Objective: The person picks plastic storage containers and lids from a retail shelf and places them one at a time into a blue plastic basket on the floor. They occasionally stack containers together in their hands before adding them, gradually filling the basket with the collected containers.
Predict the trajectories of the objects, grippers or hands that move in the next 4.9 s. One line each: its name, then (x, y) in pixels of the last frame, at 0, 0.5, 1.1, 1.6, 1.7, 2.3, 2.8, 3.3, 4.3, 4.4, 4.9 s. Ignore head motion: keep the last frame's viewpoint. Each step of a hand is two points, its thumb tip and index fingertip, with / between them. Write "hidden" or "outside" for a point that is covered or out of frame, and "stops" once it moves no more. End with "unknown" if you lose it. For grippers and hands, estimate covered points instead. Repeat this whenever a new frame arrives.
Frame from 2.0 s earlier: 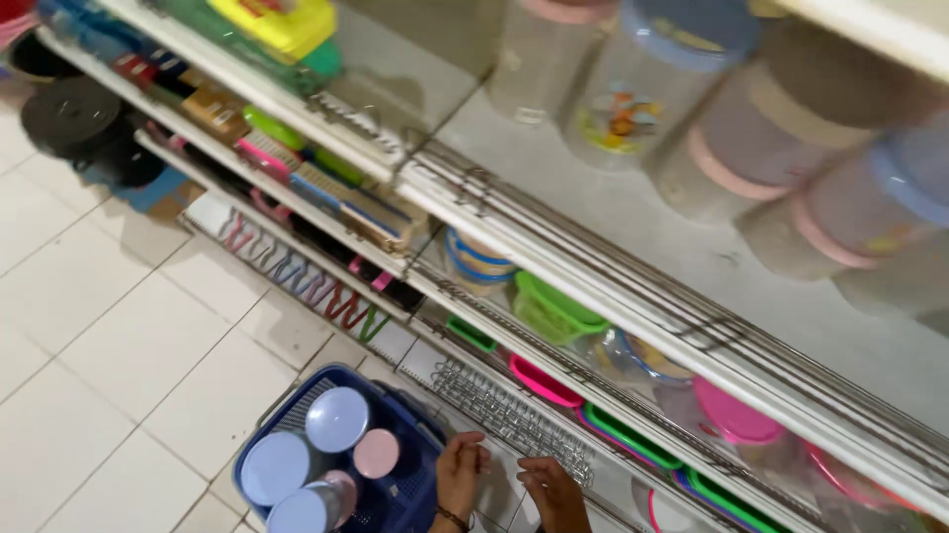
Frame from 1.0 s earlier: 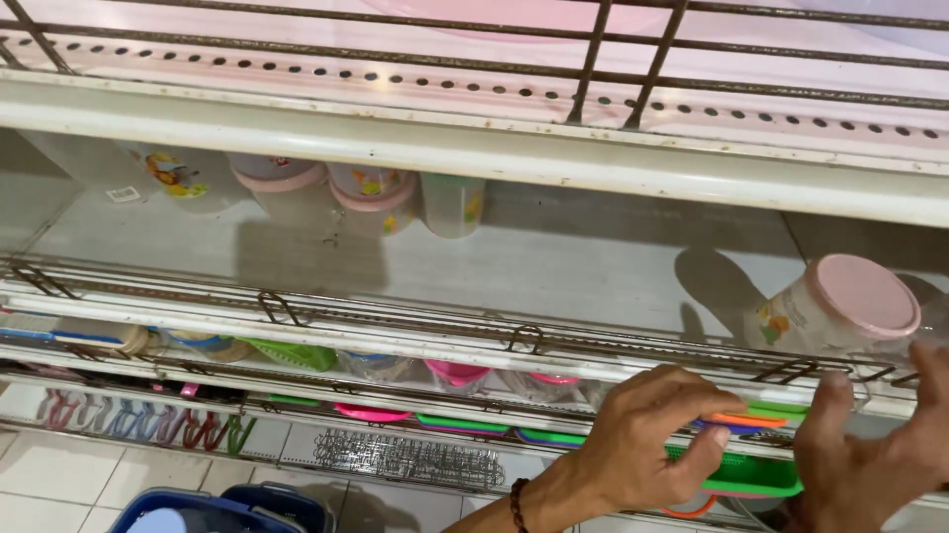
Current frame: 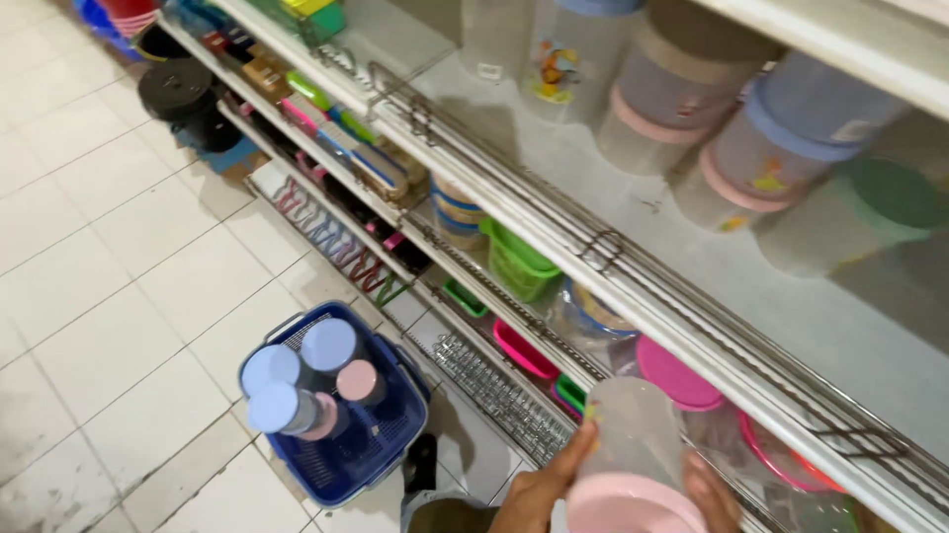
clear container with pink lid and cartoon print: (632, 462) (376, 428) (341, 385) (345, 378) (342, 380) (339, 392) stops
tall clear container with green lid: (845, 222) (845, 222) (845, 222) (845, 222) (845, 222) (845, 222) (845, 222) (845, 222) (521, 380) (486, 397) (294, 471)
left hand: (594, 516)/(585, 426) (367, 430)/(364, 408) (328, 389)/(334, 384) (345, 384)/(348, 390) (348, 389)/(352, 396) (385, 405)/(399, 413) (468, 412)/(480, 412) (516, 452)/(524, 449) (439, 438)/(443, 415) (405, 436)/(414, 410) (317, 469)/(314, 455)

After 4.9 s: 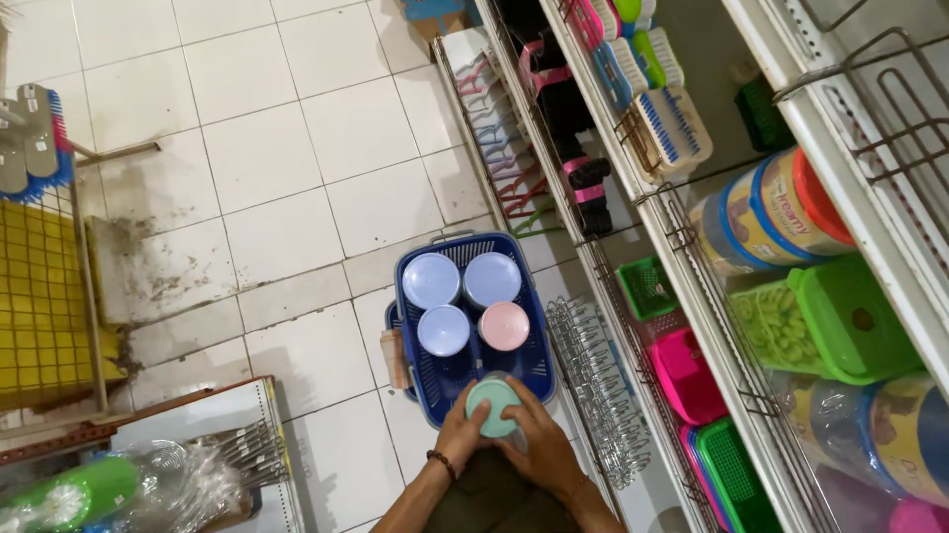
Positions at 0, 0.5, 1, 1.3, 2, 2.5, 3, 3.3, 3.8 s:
tall clear container with green lid: (492, 407) (469, 372) (467, 363) (451, 376) stops
stack of two blue-lidded containers: outside outside outside outside outside outside outside (817, 526) (639, 459)
left hand: (490, 402)/(479, 380) (465, 370)/(455, 368) (464, 396)/(447, 396) (475, 390)/(452, 385) (598, 410)/(605, 406) (607, 425)/(618, 412) outside/(841, 418) outside/(772, 403) (613, 469)/(609, 399)
right hand: (500, 441)/(506, 415) (552, 432)/(557, 398) (608, 452)/(623, 420) (732, 459)/(756, 438) outside outside outside (706, 519)/outside (650, 479)/(686, 443)

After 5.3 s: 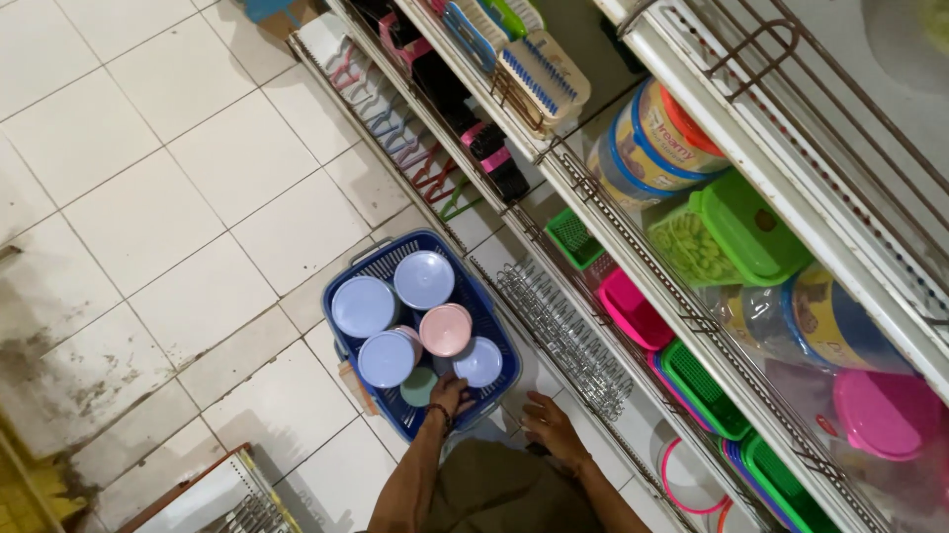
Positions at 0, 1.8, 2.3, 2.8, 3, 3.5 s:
small clear container with pink lid: hidden hidden (576, 409) (496, 387) (496, 384) (492, 373)
left hand: (466, 378)/(463, 370) (594, 433)/(589, 402) (539, 423)/(532, 390) (462, 387)/(447, 383) (459, 383)/(455, 389) (459, 370)/(464, 386)

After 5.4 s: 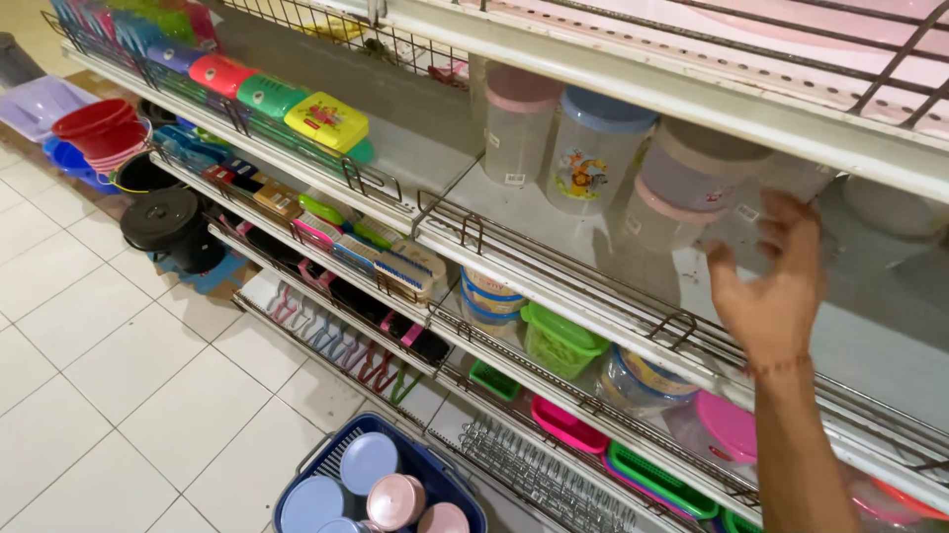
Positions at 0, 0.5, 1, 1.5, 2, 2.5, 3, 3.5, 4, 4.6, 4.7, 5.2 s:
clear container with beige lid: (704, 166) (709, 159) (746, 160) (467, 485) outside outside outside outside stops
wide clear container with pink lid: (667, 216) (667, 216) (667, 216) (667, 216) (667, 216) (667, 216) (667, 216) (674, 183) (669, 193) (664, 198) (670, 202) (441, 498)
right hand: (719, 247)/(765, 206) (654, 203)/(795, 137) (701, 207)/(841, 159) (491, 532)/(523, 471) outside/(450, 497) outside/(473, 496) (646, 306)/(649, 297) (667, 209)/(717, 196) (652, 209)/(705, 213) (652, 215)/(713, 182) (655, 218)/(704, 188) outside/(444, 483)

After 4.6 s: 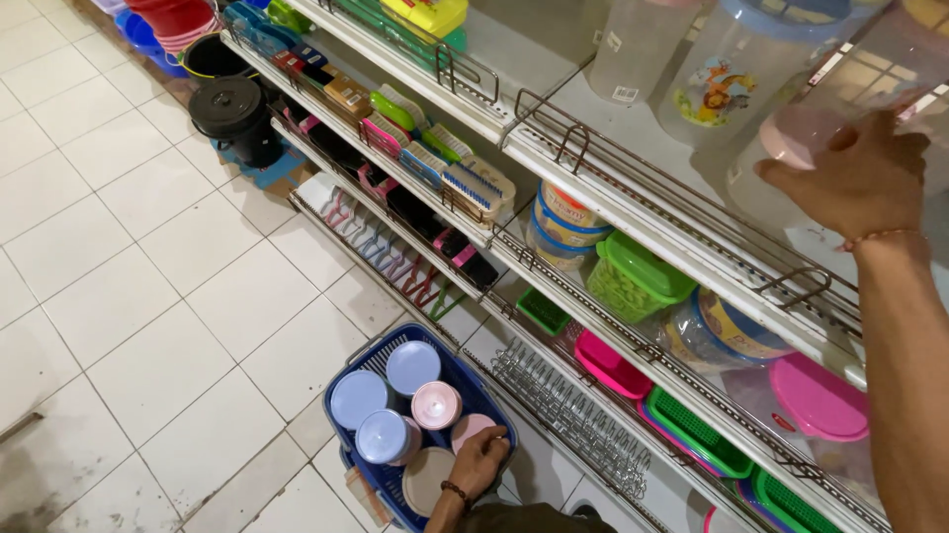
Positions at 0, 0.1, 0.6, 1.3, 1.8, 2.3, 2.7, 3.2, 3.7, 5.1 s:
wide clear container with pink lid: (789, 155) (802, 158) (482, 428) (419, 475) (414, 483) (416, 472) (419, 474) (413, 479) (415, 478) (501, 439)
left hand: (503, 443)/(504, 434) (501, 438)/(501, 428) (441, 439)/(442, 411) (398, 500)/(393, 482) (388, 498)/(391, 505) (394, 504)/(404, 520) (405, 510)/(409, 522) (393, 507)/(399, 504) (391, 503)/(389, 504) (434, 432)/(485, 396)
right hand: (767, 174)/(851, 144) (777, 175)/(843, 148) (483, 478)/(490, 413) (452, 499)/(445, 449) (453, 482)/(435, 453) (445, 457)/(434, 439) (467, 447)/(456, 443) (474, 459)/(463, 458) (486, 466)/(482, 462) (538, 452)/(548, 403)

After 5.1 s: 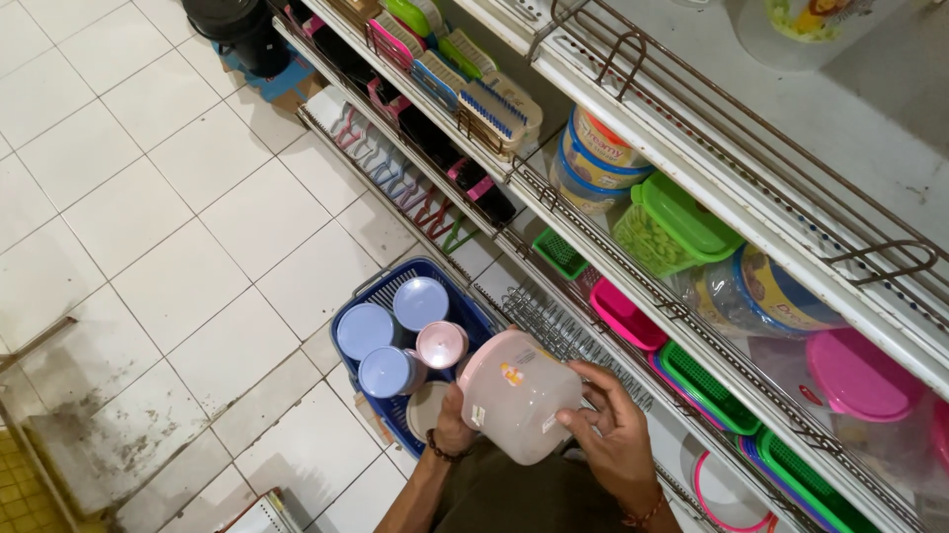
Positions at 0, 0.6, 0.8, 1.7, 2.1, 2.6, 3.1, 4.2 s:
clear container with beige lid: (426, 409) (426, 409) (426, 409) (426, 409) (427, 399) (421, 398) (518, 490) outside
wide clear container with pink lid: (519, 397) (557, 398) (562, 399) (608, 473) (636, 495) (643, 510) (629, 478) (637, 483)
left hand: (448, 387)/(504, 349) (513, 419)/(536, 333) (527, 425)/(541, 334) (485, 420)/(448, 403) (455, 401)/(399, 380) (450, 394)/(391, 371) (480, 474)/(489, 443) (506, 488)/(561, 479)
right hand: (558, 414)/(573, 364) (569, 429)/(588, 358) (574, 430)/(594, 354) (654, 459)/(632, 431) (701, 483)/(646, 457) (710, 502)/(655, 469) (695, 479)/(638, 442) (695, 486)/(634, 477)

